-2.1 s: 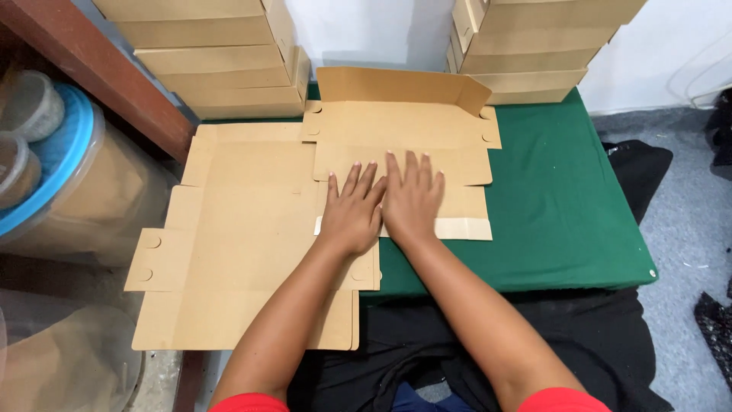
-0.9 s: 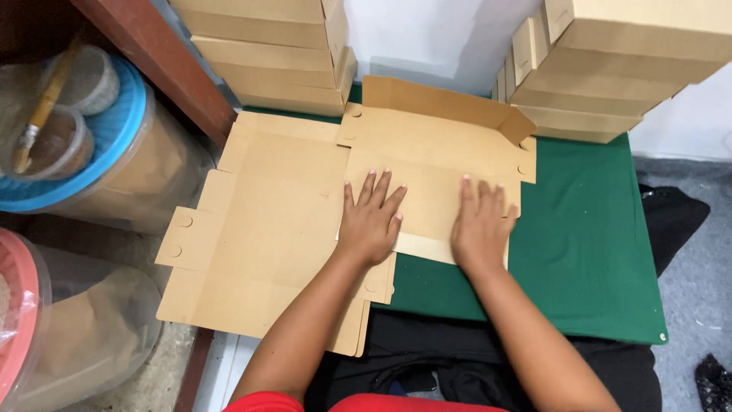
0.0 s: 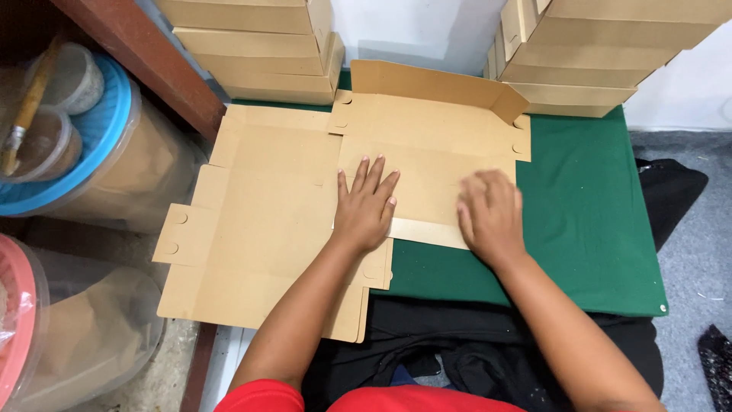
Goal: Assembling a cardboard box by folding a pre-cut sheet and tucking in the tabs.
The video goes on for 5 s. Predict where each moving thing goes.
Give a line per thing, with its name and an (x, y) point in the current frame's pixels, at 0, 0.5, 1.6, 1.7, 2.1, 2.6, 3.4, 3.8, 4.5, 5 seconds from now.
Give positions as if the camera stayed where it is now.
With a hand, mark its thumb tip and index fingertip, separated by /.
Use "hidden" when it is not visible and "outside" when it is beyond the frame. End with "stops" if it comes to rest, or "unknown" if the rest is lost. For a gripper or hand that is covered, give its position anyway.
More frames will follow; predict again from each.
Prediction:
pre-cut brown cardboard box sheet: (430, 158) (427, 160) (431, 167) (433, 172) (430, 172) (430, 167) (421, 168) (434, 173) stops
left hand: (391, 198)/(396, 176) (395, 239)/(394, 218) (409, 171)/(394, 174) (407, 174)/(394, 183) (407, 181)/(400, 159) (401, 181)/(400, 157) (418, 190)/(409, 164) (380, 193)/(371, 166) (442, 203)/(427, 176) (420, 203)/(412, 173)
right hand: (457, 202)/(462, 177) (433, 239)/(442, 234) (454, 178)/(462, 182) (448, 179)/(459, 187) (442, 186)/(457, 163) (406, 180)/(416, 167) (424, 183)/(432, 157) (452, 197)/(464, 165) (442, 203)/(457, 169) (448, 202)/(471, 169)

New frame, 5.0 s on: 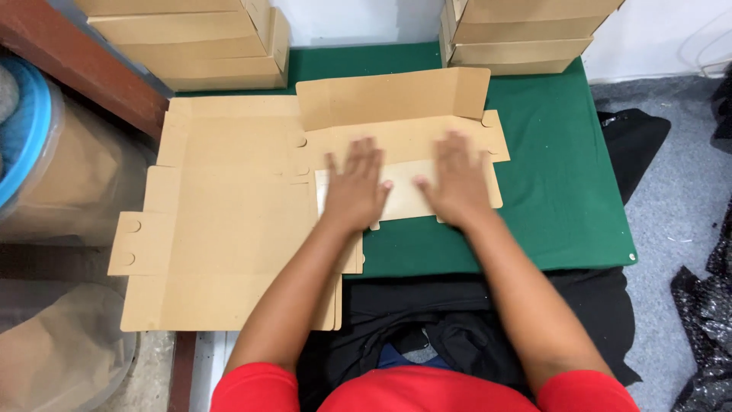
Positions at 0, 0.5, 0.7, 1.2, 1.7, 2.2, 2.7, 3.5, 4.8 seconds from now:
pre-cut brown cardboard box sheet: (401, 149) (402, 150) (397, 152) (401, 150) (398, 146) (406, 146) (404, 149) (402, 149) (407, 169)
left hand: (388, 182)/(378, 152) (370, 175)/(353, 145) (397, 185)/(390, 154) (407, 192)/(406, 157) (395, 184)/(384, 151) (390, 174)/(369, 145) (374, 177)/(355, 147) (411, 189)/(409, 157) (306, 140)/(307, 120)
right hand: (418, 178)/(439, 141) (437, 172)/(461, 137) (404, 186)/(413, 149) (388, 192)/(411, 149) (412, 177)/(441, 140) (443, 171)/(480, 132) (451, 173)/(483, 137) (411, 188)/(423, 155) (522, 145)/(522, 134)

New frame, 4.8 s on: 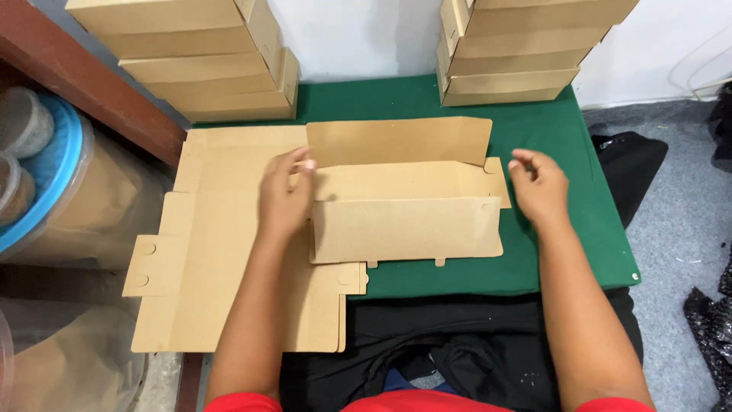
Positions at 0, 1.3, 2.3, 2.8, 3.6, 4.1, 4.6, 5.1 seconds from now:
pre-cut brown cardboard box sheet: (405, 192) (407, 200) (380, 160) (378, 183) (381, 193) (373, 198) (386, 207) (392, 210)
left hand: (310, 168)/(310, 150) (324, 183)/(302, 163) (305, 159)/(276, 131) (361, 249)/(345, 168) (312, 180)/(288, 154) (284, 161)/(258, 152) (262, 149)/(281, 151) (273, 136)/(299, 116)
right hand: (515, 167)/(514, 157) (495, 204)/(487, 206) (505, 156)/(484, 171) (475, 178)/(471, 191) (493, 152)/(491, 143) (482, 154)/(487, 146) (486, 156)/(484, 150) (482, 145)/(479, 123)

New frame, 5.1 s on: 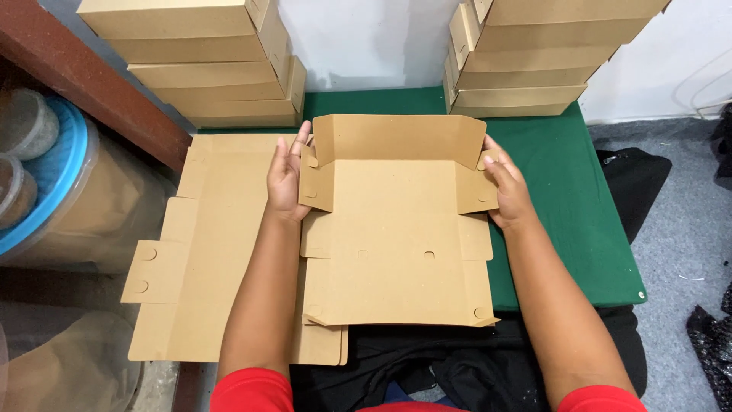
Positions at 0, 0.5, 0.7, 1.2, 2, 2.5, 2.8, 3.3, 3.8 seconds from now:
pre-cut brown cardboard box sheet: (397, 220) (399, 216) (398, 217) (401, 225) (401, 228) stops
left hand: (280, 141)/(306, 122) (354, 143)/(345, 120) (371, 157)/(354, 132) (381, 174)/(359, 149) (387, 177)/(363, 148) (384, 167)/(362, 145) (399, 172)/(384, 147) (351, 156)/(321, 128) (404, 186)/(389, 152)
right hand: (489, 157)/(486, 136) (445, 147)/(449, 125) (417, 168)/(439, 130) (406, 184)/(423, 151) (414, 170)/(428, 143) (411, 171)/(430, 141) (398, 182)/(411, 147) (421, 166)/(437, 139) (411, 183)/(433, 145)

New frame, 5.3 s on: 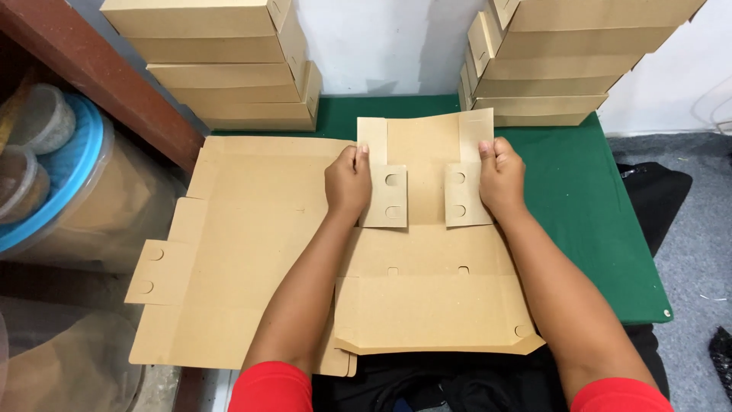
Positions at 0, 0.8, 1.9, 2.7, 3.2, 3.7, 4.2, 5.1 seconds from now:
pre-cut brown cardboard box sheet: (427, 235) (418, 229) (406, 181) (417, 187) (417, 193) (408, 192) (395, 184) (410, 179)
left hand: (363, 147)/(366, 167) (336, 134)/(346, 151) (296, 132)/(328, 141) (357, 175)/(351, 159) (371, 188)/(363, 182) (352, 179)/(353, 181) (336, 183)/(338, 182) (336, 185)/(341, 184)
right hand: (486, 140)/(481, 155) (463, 148)/(462, 163) (491, 170)/(485, 161) (480, 163)/(483, 153) (466, 170)/(471, 176) (472, 172)/(464, 180) (494, 171)/(466, 183) (510, 166)/(463, 178)

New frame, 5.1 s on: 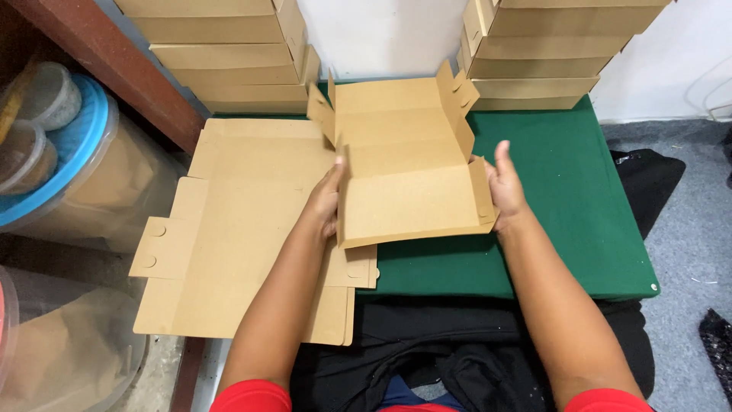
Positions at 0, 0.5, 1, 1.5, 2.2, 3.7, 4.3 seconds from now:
pre-cut brown cardboard box sheet: (406, 158) (389, 158) (388, 148) (387, 153) (389, 154) stops
left hand: (332, 164)/(338, 165) (353, 165)/(339, 176) (308, 178)/(311, 164) (344, 219)/(339, 208) (368, 218)/(367, 194) (361, 193)/(348, 164) (335, 131)/(327, 111)
right hand: (505, 144)/(458, 157) (435, 164)/(445, 172) (484, 169)/(481, 170) (452, 209)/(451, 208) (424, 210)/(434, 212) (409, 197)/(425, 165) (473, 134)/(462, 124)

